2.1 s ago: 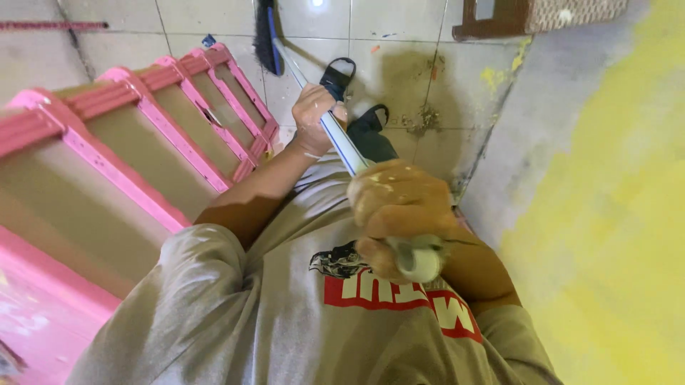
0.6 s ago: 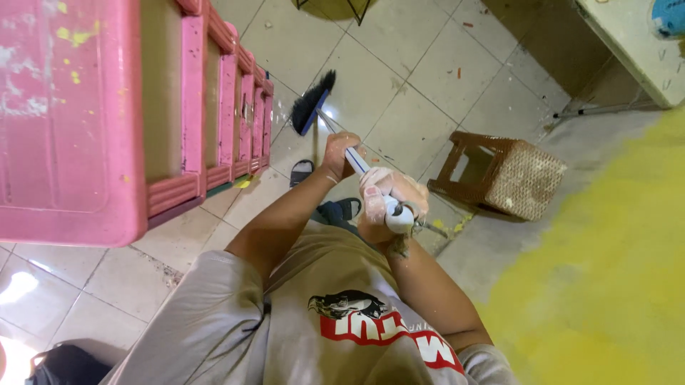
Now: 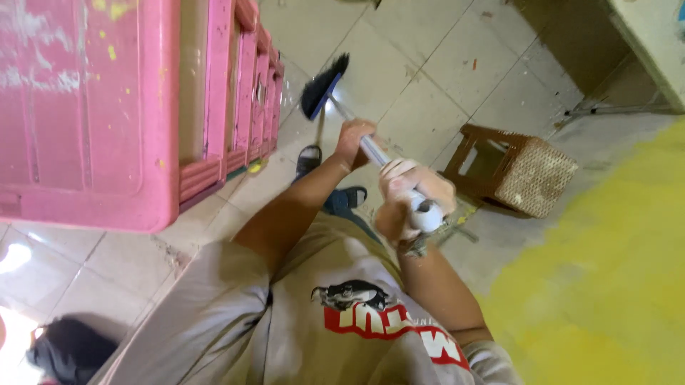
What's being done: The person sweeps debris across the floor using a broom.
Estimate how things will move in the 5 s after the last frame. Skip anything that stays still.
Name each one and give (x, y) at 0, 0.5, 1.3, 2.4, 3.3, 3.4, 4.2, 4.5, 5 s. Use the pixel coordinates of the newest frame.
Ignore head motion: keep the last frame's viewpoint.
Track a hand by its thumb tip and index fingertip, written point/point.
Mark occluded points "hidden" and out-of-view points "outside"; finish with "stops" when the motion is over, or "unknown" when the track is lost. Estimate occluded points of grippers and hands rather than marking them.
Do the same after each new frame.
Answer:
broom with white handle and black bristles: (360, 135) (389, 155) (356, 76) (392, 57) (422, 111) (420, 108) (435, 161) (447, 186) (394, 194)
left hand: (380, 139)/(368, 141) (409, 166)/(405, 165) (374, 88)/(365, 89) (402, 66)/(390, 66) (430, 139)/(421, 137) (430, 131)/(420, 130) (440, 182)/(436, 176) (445, 205)/(444, 201) (393, 192)/(386, 195)
right hand: (404, 178)/(397, 188) (488, 198)/(483, 211) (425, 131)/(420, 150) (465, 124)/(455, 147) (537, 184)/(522, 196) (536, 193)/(521, 203) (541, 233)/(536, 240) (561, 297)/(550, 301) (453, 258)/(457, 266)

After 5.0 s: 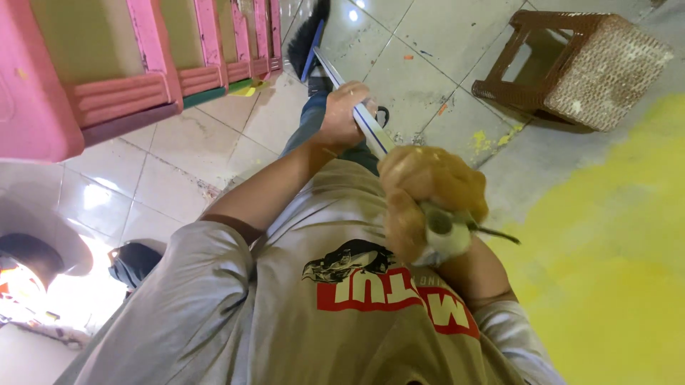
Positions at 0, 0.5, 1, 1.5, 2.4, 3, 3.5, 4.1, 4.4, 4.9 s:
broom with white handle and black bristles: (351, 103) (405, 109) (427, 132) (434, 79) (523, 137) outside (550, 90) (584, 114) (554, 135) (511, 222)
left hand: (375, 104)/(366, 110) (431, 121)/(420, 119) (448, 154)/(442, 152) (445, 98)/(445, 96) (494, 149)/(488, 142) (472, 38)/(465, 30) (488, 138)/(486, 128) (498, 145)/(499, 134) (492, 151)/(498, 143) (452, 233)/(467, 233)
right hand: (393, 186)/(402, 197) (452, 224)/(452, 212) (521, 334)/(515, 328) (513, 182)/(515, 199) (615, 329)/(603, 326) (585, 52)/(580, 54) (660, 128)/(641, 146) (669, 235)/(647, 229) (600, 256)/(583, 259) (583, 360)/(571, 367)

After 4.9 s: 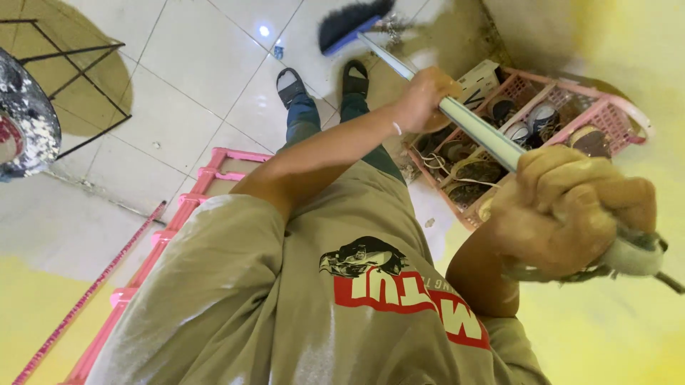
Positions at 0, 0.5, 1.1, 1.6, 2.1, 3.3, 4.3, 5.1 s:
broom with white handle and black bristles: (432, 94) (406, 126) (343, 98) (357, 117) (217, 153) (165, 71) (72, 36) outside
left hand: (454, 112)/(459, 98) (438, 137)/(432, 133) (386, 86)/(373, 91) (416, 102)/(405, 110) (299, 128)/(285, 122) (255, 45)/(248, 40) (181, 6)/(168, 8) (106, 38)/(90, 36)
right hand: (583, 188)/(589, 202) (553, 346)/(547, 311) (391, 228)/(404, 228) (369, 323)/(396, 322) (213, 319)/(232, 314) (76, 149)/(99, 151) outside outside

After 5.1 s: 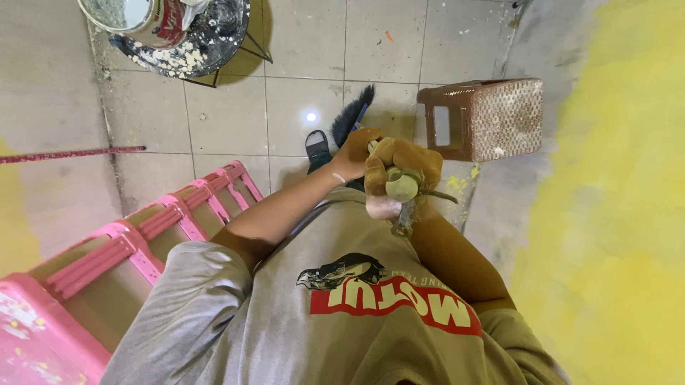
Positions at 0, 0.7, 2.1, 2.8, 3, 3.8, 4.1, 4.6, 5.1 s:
broom with white handle and black bristles: (370, 145) (356, 113) outside outside outside outside outside outside outside
left hand: (390, 161)/(380, 149) (380, 133)/(378, 128) outside outside outside outside outside outside (437, 23)/(442, 23)
right hand: (376, 153)/(381, 167) (376, 134)/(379, 156) outside outside outside outside outside outside outside

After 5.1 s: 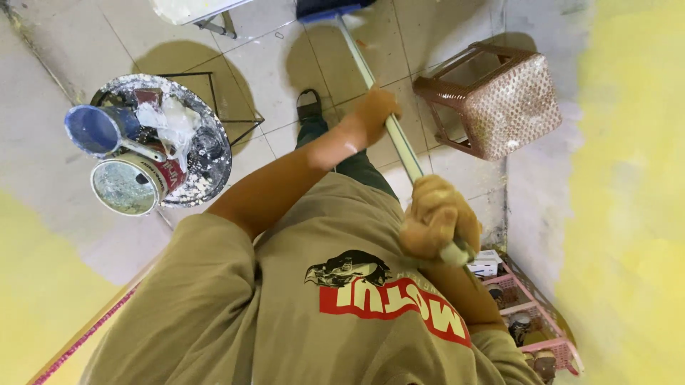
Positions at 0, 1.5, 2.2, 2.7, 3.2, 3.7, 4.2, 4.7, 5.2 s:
broom with white handle and black bristles: (385, 109) (368, 80) (397, 64) (411, 77) (416, 119) (426, 37) (428, 73) (378, 94) (296, 59)
left hand: (391, 119)/(395, 122) (374, 101)/(379, 94) (394, 73)/(406, 79) (416, 97)/(417, 99) (424, 141)/(426, 145) (423, 46)/(431, 40) (426, 97)/(426, 94) (393, 117)/(394, 116) (317, 65)/(319, 69)
right hand: (448, 206)/(430, 212) (424, 169)/(410, 177) (403, 170)/(394, 166) (458, 171)/(440, 178) (486, 243)/(464, 254) (433, 114)/(427, 120) (472, 171)/(454, 179) (444, 233)/(439, 233) (331, 143)/(333, 148)

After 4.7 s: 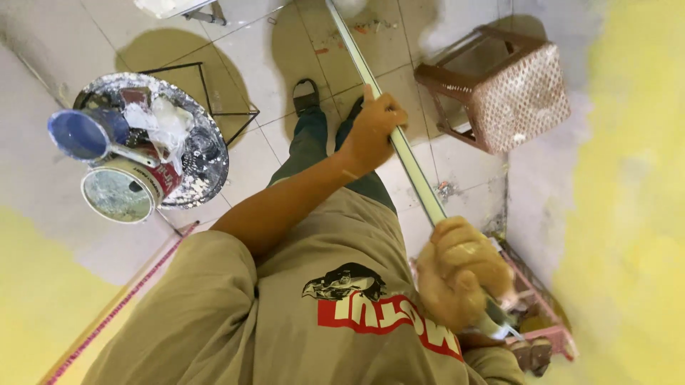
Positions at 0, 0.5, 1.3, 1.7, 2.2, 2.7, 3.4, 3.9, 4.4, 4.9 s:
broom with white handle and black bristles: (387, 115) (296, 68) (326, 136) (317, 90) (292, 68) (354, 135) (276, 143) (333, 147) (312, 189) (279, 168)
left hand: (400, 131)/(402, 130) (316, 70)/(318, 75) (358, 142)/(360, 142) (344, 100)/(344, 95) (311, 67)/(314, 67) (383, 136)/(381, 135) (311, 133)/(307, 123) (368, 126)/(363, 117) (351, 168)/(349, 150) (317, 139)/(309, 123)
right hand: (465, 280)/(459, 276) (337, 164)/(339, 169) (385, 270)/(393, 274) (356, 208)/(361, 212) (330, 164)/(337, 170) (442, 249)/(444, 250) (331, 247)/(342, 240) (398, 232)/(412, 236) (365, 345)/(382, 328) (390, 237)/(381, 240)

